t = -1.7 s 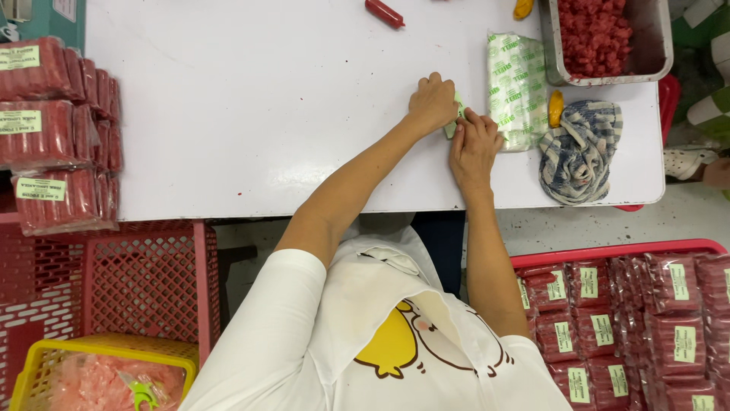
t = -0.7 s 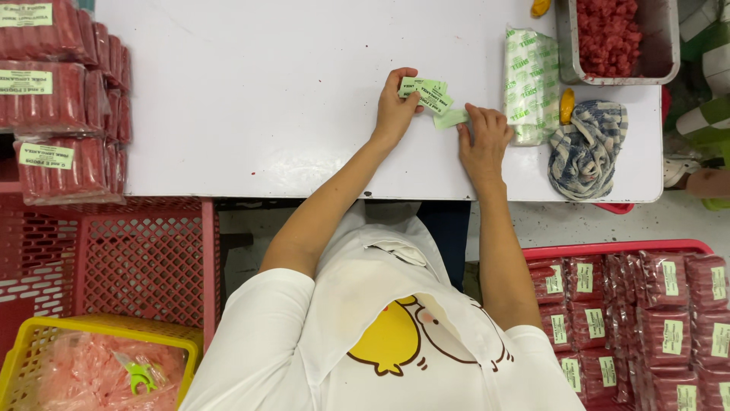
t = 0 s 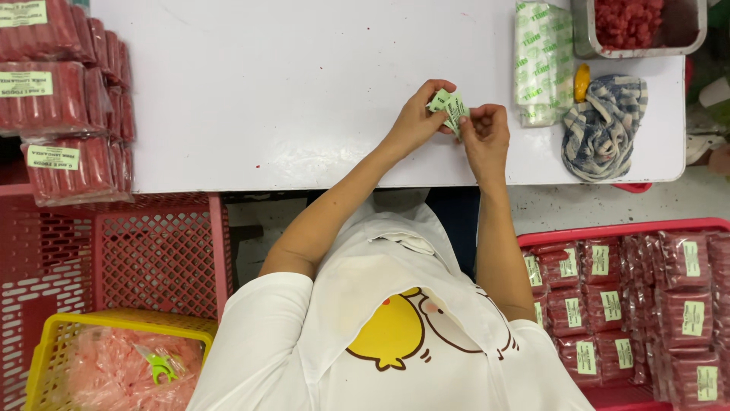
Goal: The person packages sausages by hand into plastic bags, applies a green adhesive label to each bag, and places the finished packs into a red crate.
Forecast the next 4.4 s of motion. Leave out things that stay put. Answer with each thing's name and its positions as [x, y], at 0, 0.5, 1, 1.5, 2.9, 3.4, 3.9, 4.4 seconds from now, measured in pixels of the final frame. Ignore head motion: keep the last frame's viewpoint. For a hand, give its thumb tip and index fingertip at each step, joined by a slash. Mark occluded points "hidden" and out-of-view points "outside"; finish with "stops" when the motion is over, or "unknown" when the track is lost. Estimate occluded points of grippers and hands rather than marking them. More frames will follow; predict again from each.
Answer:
stack of small green labels: [448, 108] [468, 131] [460, 133] [468, 134] [557, 107] [543, 144] [541, 147] [549, 137]
green-printed packet of plastic bags: [543, 64] [543, 64] [543, 64] [543, 64] [555, 56] [544, 84] [541, 81] [538, 79]
left hand: [444, 116]/[453, 86] [454, 134]/[465, 121] [452, 136]/[467, 116] [457, 130]/[493, 102] [559, 100]/[565, 99] [560, 123]/[555, 125] [547, 129]/[547, 131] [540, 140]/[553, 128]
right hand: [463, 120]/[477, 113] [483, 138]/[484, 118] [464, 138]/[471, 115] [477, 140]/[473, 121] [557, 113]/[556, 99] [553, 149]/[544, 137] [549, 152]/[547, 139] [547, 142]/[557, 123]

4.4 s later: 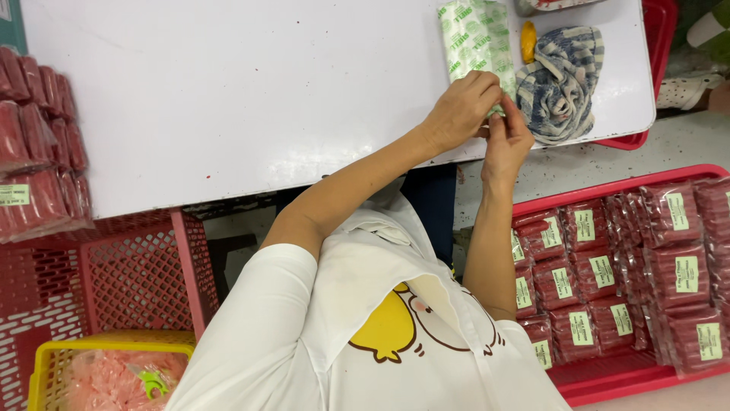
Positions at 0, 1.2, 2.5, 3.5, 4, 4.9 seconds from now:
green-printed packet of plastic bags: [477, 51] [479, 52] [464, 85] [481, 148] [641, 314] [589, 335]
left hand: [487, 115]/[495, 100] [488, 111]/[492, 101] [446, 136]/[441, 140] [512, 206]/[513, 206] [487, 149]/[497, 149] [435, 105]/[440, 105]
right hand: [495, 116]/[502, 94] [504, 112]/[504, 105] outside [497, 190]/[506, 164] [676, 364]/[686, 334] [564, 363]/[566, 350]

